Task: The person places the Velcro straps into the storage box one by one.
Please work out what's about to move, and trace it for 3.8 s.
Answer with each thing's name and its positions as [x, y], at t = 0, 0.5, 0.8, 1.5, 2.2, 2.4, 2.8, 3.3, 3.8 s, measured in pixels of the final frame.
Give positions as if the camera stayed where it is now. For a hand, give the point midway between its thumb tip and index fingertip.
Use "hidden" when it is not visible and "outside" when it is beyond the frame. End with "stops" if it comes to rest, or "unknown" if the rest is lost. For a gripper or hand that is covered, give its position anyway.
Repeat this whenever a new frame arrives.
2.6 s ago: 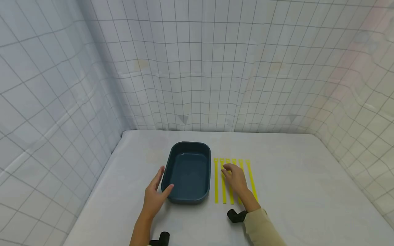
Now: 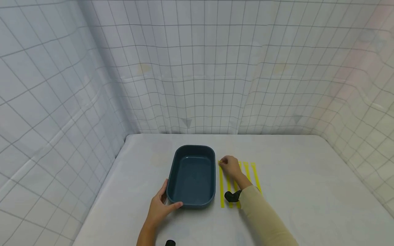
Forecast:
yellow Velcro strap: [222, 184] [221, 184] [221, 184] [221, 183] [222, 183] [222, 183] [223, 182] [227, 174] [226, 155]
right hand: [214, 162] [215, 162] [216, 161] [217, 160] [218, 160] [218, 160] [219, 159] [224, 151] [225, 135]

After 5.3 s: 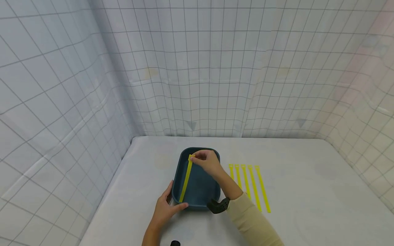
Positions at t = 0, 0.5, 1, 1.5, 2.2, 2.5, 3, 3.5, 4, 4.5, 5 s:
right hand: [185, 158] [185, 158] [185, 158] [184, 159] [183, 162] [183, 164] [183, 164] [183, 166] [184, 166] [185, 164] [189, 158]

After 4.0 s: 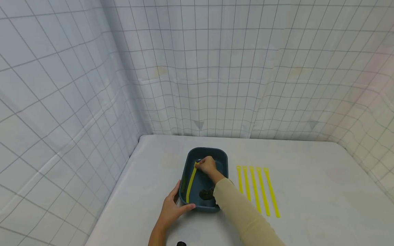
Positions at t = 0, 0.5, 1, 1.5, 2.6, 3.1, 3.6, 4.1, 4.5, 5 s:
right hand: [190, 166] [192, 163] [196, 157] [212, 152] [232, 162] [235, 164] [233, 167] stops

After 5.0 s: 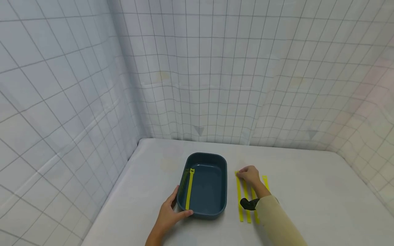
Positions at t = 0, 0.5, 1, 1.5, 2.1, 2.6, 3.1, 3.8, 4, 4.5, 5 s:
right hand: [232, 174] [233, 173] [234, 172] [235, 172] [237, 171] [237, 170] [237, 169] [238, 168] [239, 167] [241, 165] [240, 163]

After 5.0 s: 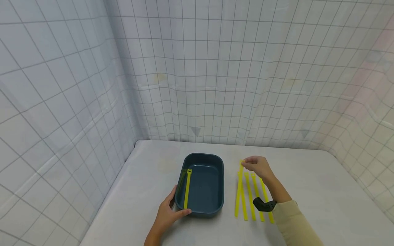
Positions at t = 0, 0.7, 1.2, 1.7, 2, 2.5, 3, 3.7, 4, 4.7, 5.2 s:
yellow Velcro strap: [239, 189] [238, 186] [236, 171] [223, 165] [211, 172] [198, 183] [197, 185] [194, 185] stops
right hand: [236, 162] [234, 159] [234, 147] [224, 141] [212, 149] [198, 160] [196, 163] [192, 163] [191, 166] [190, 169] [191, 169]

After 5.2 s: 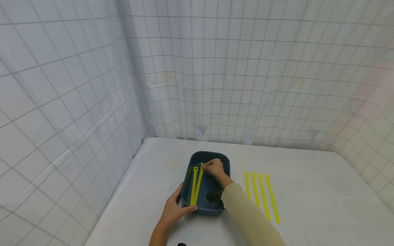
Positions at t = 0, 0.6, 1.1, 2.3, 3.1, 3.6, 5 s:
right hand: [197, 167] [197, 168] [197, 166] [216, 153] [232, 160] [239, 163] [241, 173]

